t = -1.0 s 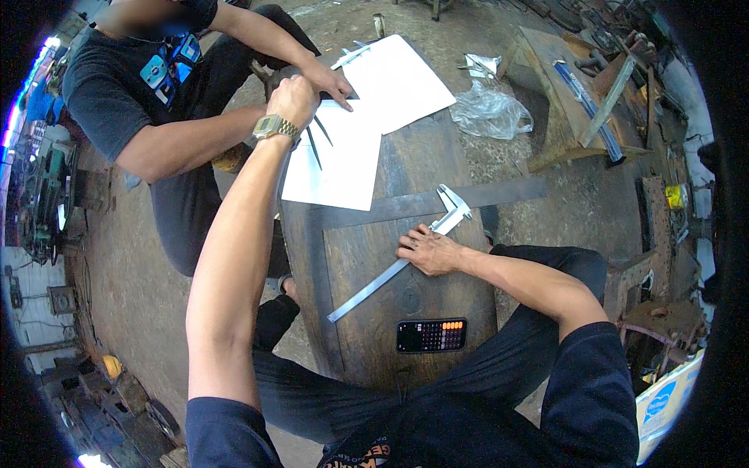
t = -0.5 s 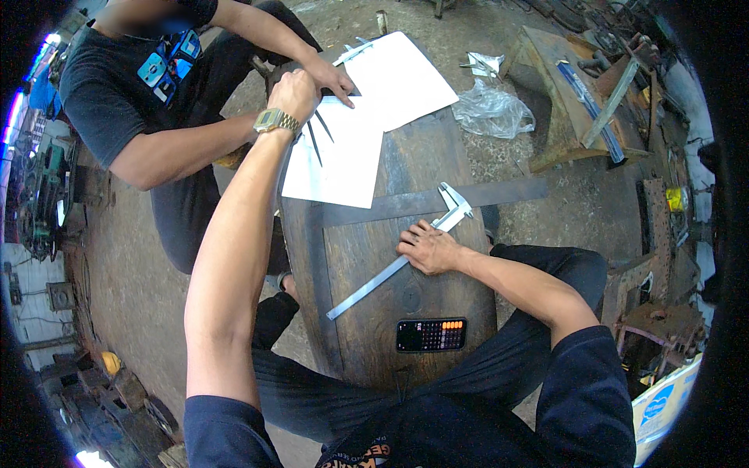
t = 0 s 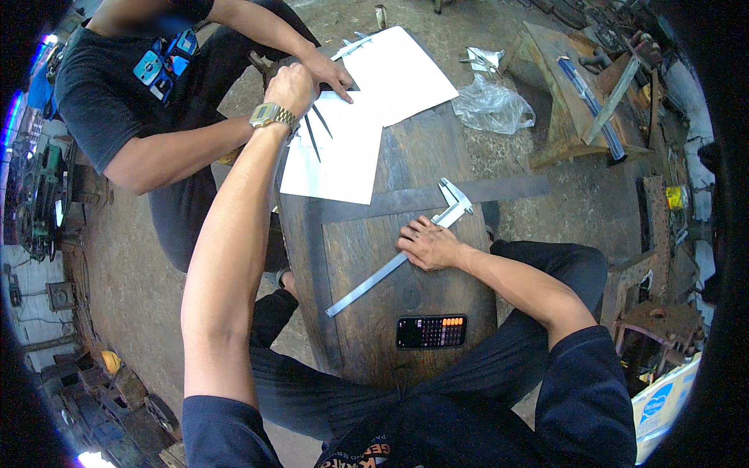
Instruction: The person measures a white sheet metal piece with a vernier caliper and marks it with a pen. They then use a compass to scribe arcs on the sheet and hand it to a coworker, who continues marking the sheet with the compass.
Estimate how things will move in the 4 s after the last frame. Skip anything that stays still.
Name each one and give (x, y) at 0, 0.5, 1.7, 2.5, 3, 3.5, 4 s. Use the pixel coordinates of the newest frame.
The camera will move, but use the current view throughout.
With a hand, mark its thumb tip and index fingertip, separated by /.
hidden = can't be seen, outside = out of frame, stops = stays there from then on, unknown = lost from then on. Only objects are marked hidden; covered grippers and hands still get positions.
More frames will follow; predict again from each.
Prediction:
dark metal compass (divider): (312, 123) (312, 123) (313, 121) (317, 127) (321, 114) (320, 111) (322, 107)
right hand: (407, 256)/(404, 246) (407, 256)/(404, 246) (378, 194)/(380, 180) (307, 109)/(317, 106) (316, 103)/(318, 101) (321, 98)/(317, 91) (432, 129)/(435, 120)

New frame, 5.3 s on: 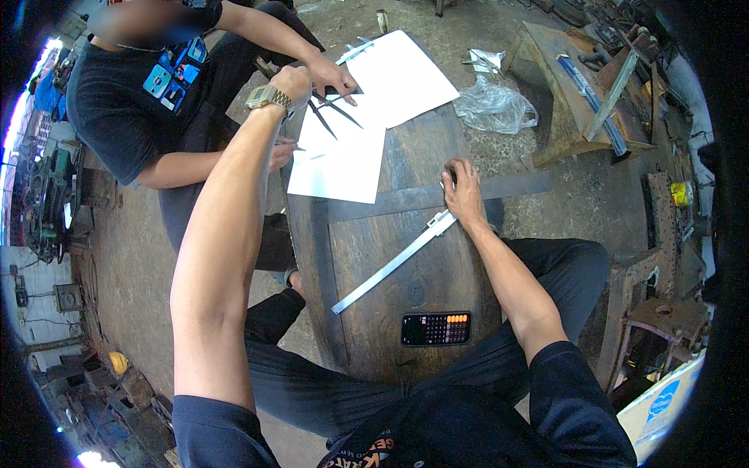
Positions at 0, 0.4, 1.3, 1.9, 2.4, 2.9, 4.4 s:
right hand: (447, 174)/(450, 166) (447, 174)/(449, 166) (421, 164)/(424, 147) (355, 176)/(355, 159) (336, 174)/(334, 157) (359, 171)/(356, 153) (346, 167)/(345, 159)

